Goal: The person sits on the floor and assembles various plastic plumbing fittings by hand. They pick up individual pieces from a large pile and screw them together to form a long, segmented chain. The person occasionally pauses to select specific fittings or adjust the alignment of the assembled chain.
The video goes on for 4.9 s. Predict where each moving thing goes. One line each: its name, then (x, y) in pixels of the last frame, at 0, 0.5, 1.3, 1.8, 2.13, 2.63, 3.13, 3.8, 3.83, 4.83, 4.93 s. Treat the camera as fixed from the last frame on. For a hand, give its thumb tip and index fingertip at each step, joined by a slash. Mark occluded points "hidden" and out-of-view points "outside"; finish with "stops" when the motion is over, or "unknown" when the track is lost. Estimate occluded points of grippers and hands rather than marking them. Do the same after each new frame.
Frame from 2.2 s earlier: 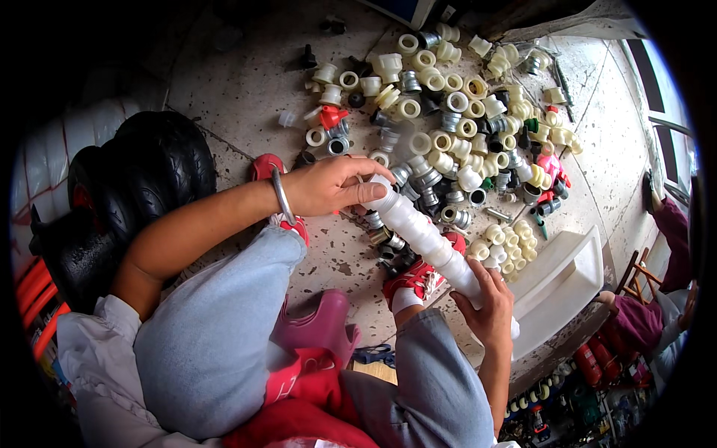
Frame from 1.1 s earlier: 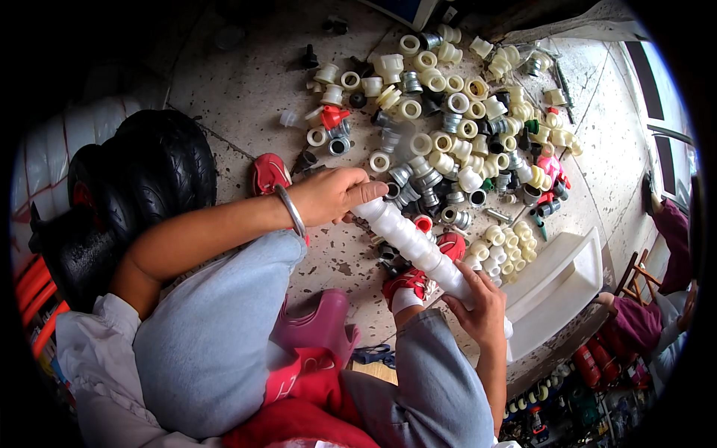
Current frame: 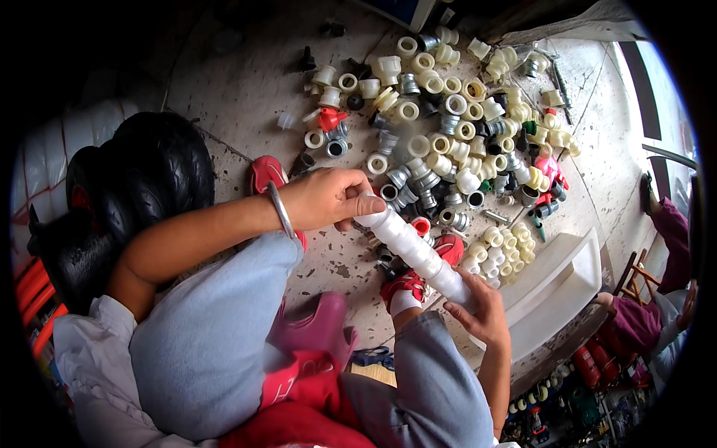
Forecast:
left hand: (382, 206)/(366, 205) (382, 200)/(369, 205) (384, 236)/(410, 198) (385, 219)/(395, 188) (384, 235)/(377, 195) (389, 236)/(409, 195) (380, 228)/(386, 193) (381, 251)/(412, 195) (387, 249)/(413, 183) (387, 240)/(411, 197) (384, 228)/(405, 189)
right hand: (447, 306)/(456, 268) (452, 294)/(463, 259) (459, 320)/(453, 283) (455, 315)/(459, 277) (448, 311)/(461, 273) (459, 325)/(453, 288) (450, 314)/(457, 278) (467, 322)/(446, 295) (468, 321)/(447, 294) (457, 322)/(453, 290) (458, 318)/(454, 287)

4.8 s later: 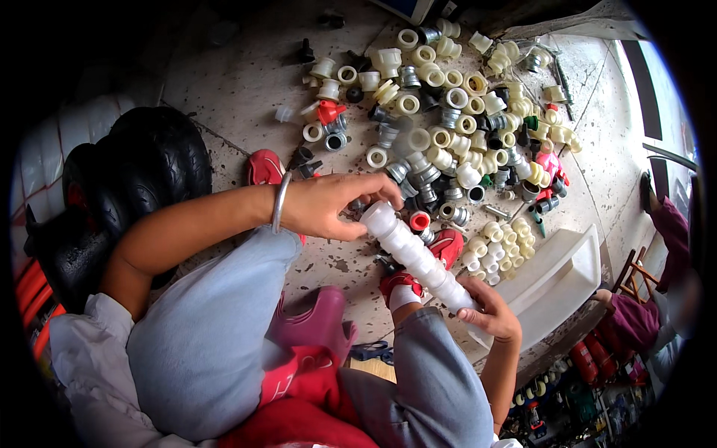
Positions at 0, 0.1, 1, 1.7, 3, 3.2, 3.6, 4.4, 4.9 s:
long chain of white plastic fittings: (429, 272) (430, 266) (428, 271) (426, 268) (430, 265) (548, 261) (523, 302) stops
left hand: (388, 235)/(412, 191) (385, 223)/(406, 183) (373, 233)/(390, 199) (373, 227)/(386, 210) (371, 232)/(388, 204) (363, 216)/(372, 191) (347, 142)/(348, 115) unknown
right hand: (457, 317)/(453, 285) (458, 314)/(454, 282) (455, 319)/(453, 284) (454, 317)/(452, 282) (454, 312)/(459, 281) (524, 301)/(543, 283) (525, 301)/(532, 303) unknown

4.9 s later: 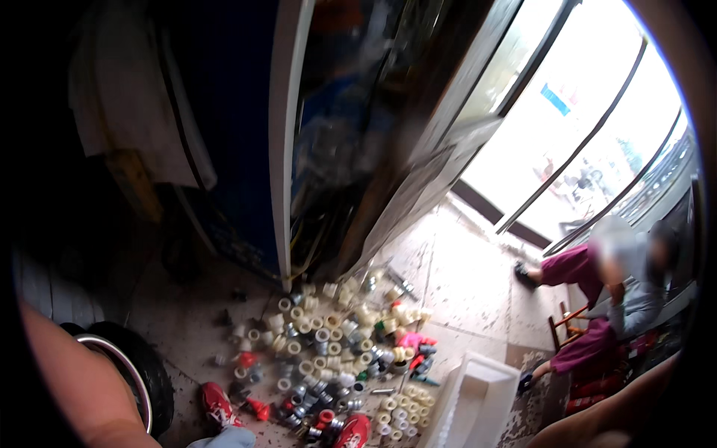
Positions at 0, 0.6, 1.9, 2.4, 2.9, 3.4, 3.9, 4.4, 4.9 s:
cream threaded plastic fitting: (403, 354) (403, 354) (403, 354) (403, 354) (403, 354) (377, 350) (329, 407) (311, 396) (307, 411)
cream threaded plastic fitting: (260, 341) (260, 341) (260, 341) (260, 341) (260, 341) (260, 341) (260, 341) (278, 363) (296, 404)

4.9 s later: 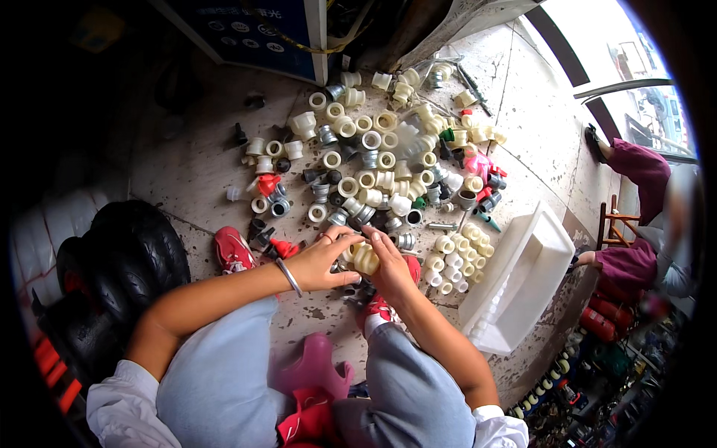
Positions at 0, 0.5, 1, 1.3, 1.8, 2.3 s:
cream threaded plastic fitting: (367, 260) (353, 246) (329, 227) (214, 195) (228, 140) (222, 142)
cream threaded plastic fitting: (355, 252) (333, 245) (308, 229) (209, 204) (224, 151) (232, 161)
left hand: (356, 280)/(363, 239) (348, 268)/(348, 233) (327, 249)/(326, 213) (222, 206)/(204, 192) (236, 154)/(223, 144) (240, 168)/(234, 148)
right hand: (375, 234)/(361, 229) (356, 256)/(356, 238) (357, 260)/(353, 241) (371, 262)/(373, 245) (358, 271)/(358, 254) (361, 270)/(361, 255)

